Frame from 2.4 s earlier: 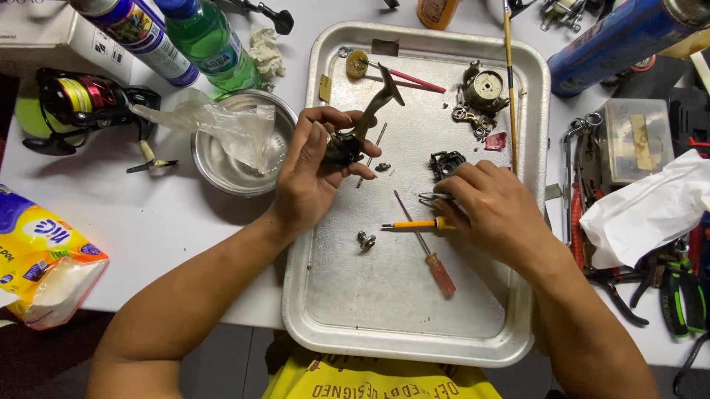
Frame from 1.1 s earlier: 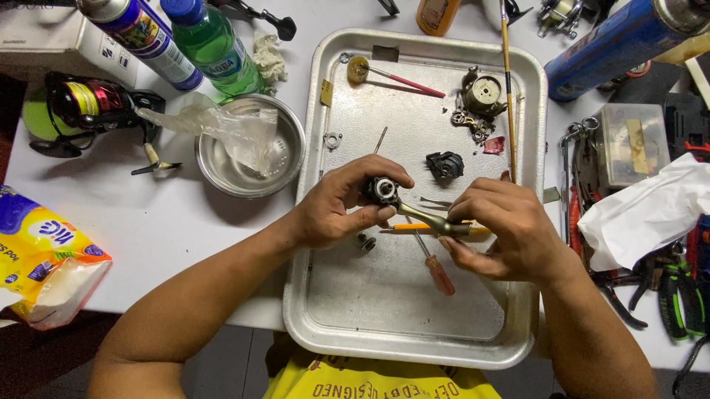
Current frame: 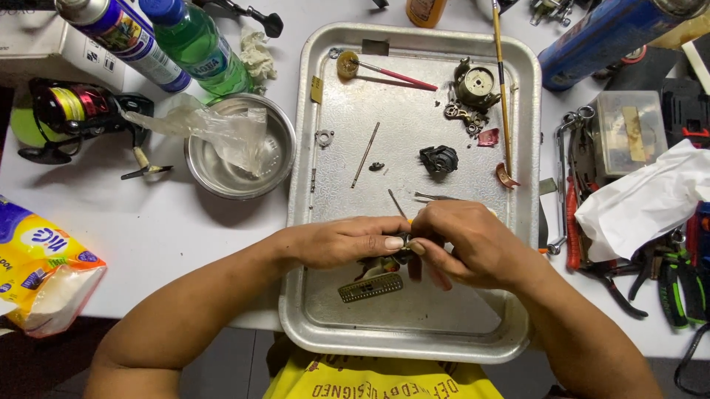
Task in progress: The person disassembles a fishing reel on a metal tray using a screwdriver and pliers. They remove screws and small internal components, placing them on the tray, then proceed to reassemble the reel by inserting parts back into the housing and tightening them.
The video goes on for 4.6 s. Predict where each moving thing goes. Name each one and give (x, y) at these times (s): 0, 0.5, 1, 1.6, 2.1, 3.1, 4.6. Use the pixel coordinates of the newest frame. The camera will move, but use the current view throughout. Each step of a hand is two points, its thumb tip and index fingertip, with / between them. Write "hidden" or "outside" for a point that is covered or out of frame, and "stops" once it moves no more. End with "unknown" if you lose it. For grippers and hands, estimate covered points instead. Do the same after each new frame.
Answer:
black and gold reel housing: (379, 264) (375, 251) (376, 241) (363, 229) (362, 228) (355, 219) (349, 216)
small silver ball bearing: (406, 244) (415, 232) (436, 207) (423, 216) (419, 218) (442, 206) (435, 204)
brass pinion gear: hidden (407, 235) (427, 213) (414, 219) (408, 220) (407, 209) (398, 202)
left hand: (401, 238)/(427, 250) (393, 232)/(419, 248) (387, 227)/(416, 232) (401, 230)/(407, 228) (399, 225)/(407, 221) (391, 222)/(401, 217) (381, 212)/(388, 214)
right hand: (415, 239)/(418, 243) (428, 226)/(422, 222) (448, 200)/(434, 208) (441, 212)/(431, 203) (432, 225)/(427, 203) (437, 219)/(440, 197) (438, 201)/(435, 202)

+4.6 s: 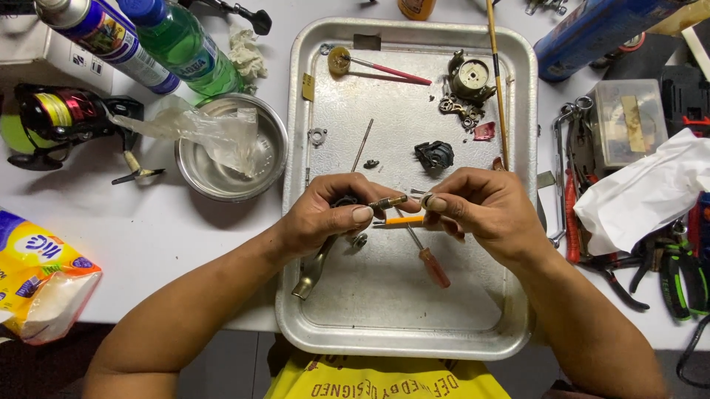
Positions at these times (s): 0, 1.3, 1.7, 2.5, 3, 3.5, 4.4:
black and gold reel housing: (339, 217) (338, 206) (332, 205) (344, 204) (343, 208) (345, 213) (335, 198)
small silver ball bearing: (427, 202) (430, 175) (418, 168) (391, 152) stops
brass pinion gear: (389, 202) (386, 183) (369, 169) (386, 193) (387, 196) (394, 201) (420, 141)
left hand: (372, 212)/(380, 213) (362, 185)/(372, 189) (352, 179)/(363, 184) (376, 199)/(383, 199) (379, 206)/(384, 201) (381, 208)/(386, 200) (356, 183)/(366, 157)
right hand: (431, 199)/(428, 199) (435, 182)/(431, 173) (417, 162)/(413, 162) (395, 194)/(388, 184) (405, 200)/(399, 189) (398, 205)/(394, 196) (430, 145)/(432, 137)

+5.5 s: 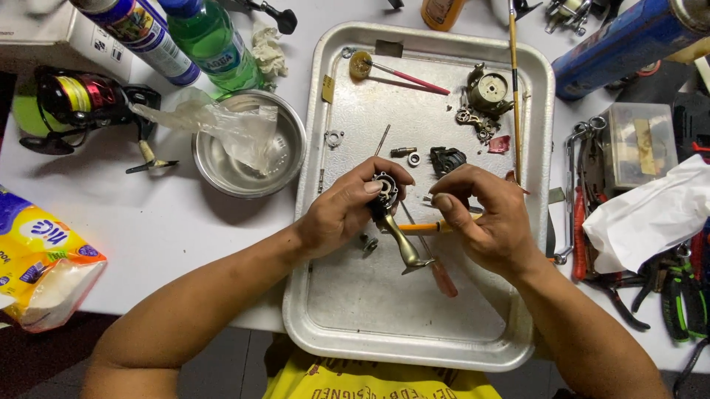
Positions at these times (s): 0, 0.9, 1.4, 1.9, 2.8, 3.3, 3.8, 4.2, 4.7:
black and gold reel housing: (384, 206) (400, 206) (401, 213) (402, 212) (393, 220) (395, 222) (401, 205) (400, 208) (396, 196)
left hand: (375, 183)/(407, 175) (393, 228)/(397, 193) (402, 238)/(404, 203) (396, 216)/(402, 189) (391, 185)/(399, 185) (392, 188)/(399, 186) (402, 226)/(404, 189) (403, 236)/(407, 202) (396, 223)/(395, 188)
right hand: (440, 194)/(431, 192) (458, 197)/(446, 189) (469, 199)/(450, 182) (468, 203)/(449, 184) (452, 174)/(433, 197) (456, 172)/(439, 201) (470, 179)/(447, 175) (472, 197)/(453, 178) (491, 200)/(464, 159)

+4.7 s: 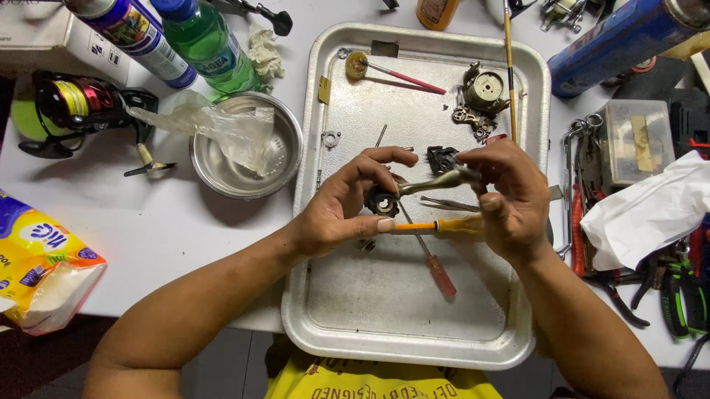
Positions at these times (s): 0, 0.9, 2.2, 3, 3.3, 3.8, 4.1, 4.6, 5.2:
black and gold reel housing: (392, 195) (388, 188) (371, 148) (389, 189) (390, 198) (393, 199) (396, 185) (409, 214) (406, 199)
metal tweezers: (449, 205) (449, 205) (449, 205) (441, 199) (454, 203) (447, 213) (468, 210) (451, 218) (436, 223)
left hand: (392, 222)/(390, 187) (396, 220)/(384, 189) (360, 164)/(352, 140) (398, 218)/(403, 183) (398, 227)/(402, 194) (398, 228)/(393, 192) (389, 204)/(391, 174) (395, 226)/(413, 185) (400, 219)/(413, 183)
right hand: (485, 198)/(459, 157) (520, 125)/(519, 130) (491, 137)/(501, 119) (450, 208)/(456, 195) (445, 207)/(447, 196) (433, 214)/(425, 199) (439, 218)/(439, 192) (423, 229)/(418, 223) (423, 221)/(429, 207)

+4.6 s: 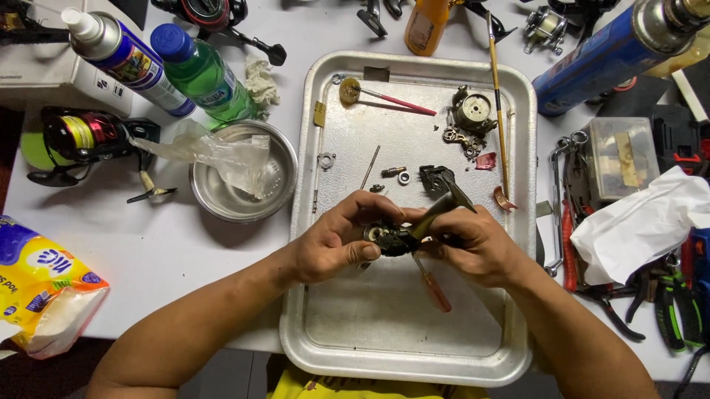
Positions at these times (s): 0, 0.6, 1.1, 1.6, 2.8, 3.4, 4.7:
black and gold reel housing: (397, 238) (394, 224) (388, 222) stops
metal tweezers: (442, 238) (428, 242) (427, 234) (417, 230) stops
left hand: (384, 250)/(400, 210) (388, 243)/(401, 208) (402, 247)/(403, 203) (397, 246)/(401, 202) (397, 247)/(400, 201) stops
right hand: (413, 250)/(408, 244) (415, 241)/(419, 228) (423, 239)/(413, 217) (418, 233)/(412, 220) stops

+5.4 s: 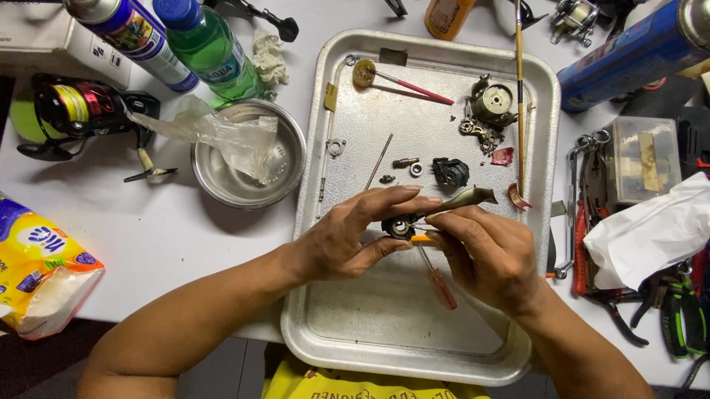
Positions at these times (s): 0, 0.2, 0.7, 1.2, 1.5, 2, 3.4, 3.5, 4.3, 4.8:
black and gold reel housing: (404, 222) (402, 217) (392, 195) (399, 198) (403, 210) (406, 230) (405, 219) (403, 213) (410, 241) (409, 246)
metal tweezers: (429, 228) (432, 224) (450, 219) (460, 220) (438, 220) hidden (442, 217) (463, 206) (442, 230) (431, 240)
left hand: (416, 245)/(421, 188) (413, 241)/(422, 184) (370, 166)/(394, 154) (376, 176)/(396, 167) (383, 184)/(408, 176) (393, 202)/(406, 198) (390, 191)/(408, 186) (382, 182)/(401, 178) (407, 253)/(411, 219) (403, 261)/(418, 216)
right hand: (431, 228)/(427, 217) (432, 225)/(430, 212) (444, 220)/(441, 199) (449, 224)/(457, 203) (443, 226)/(439, 210) (437, 232)/(426, 223) (446, 223)/(443, 209) (459, 213)/(465, 196) (461, 238)/(458, 216) (444, 246)/(444, 233)

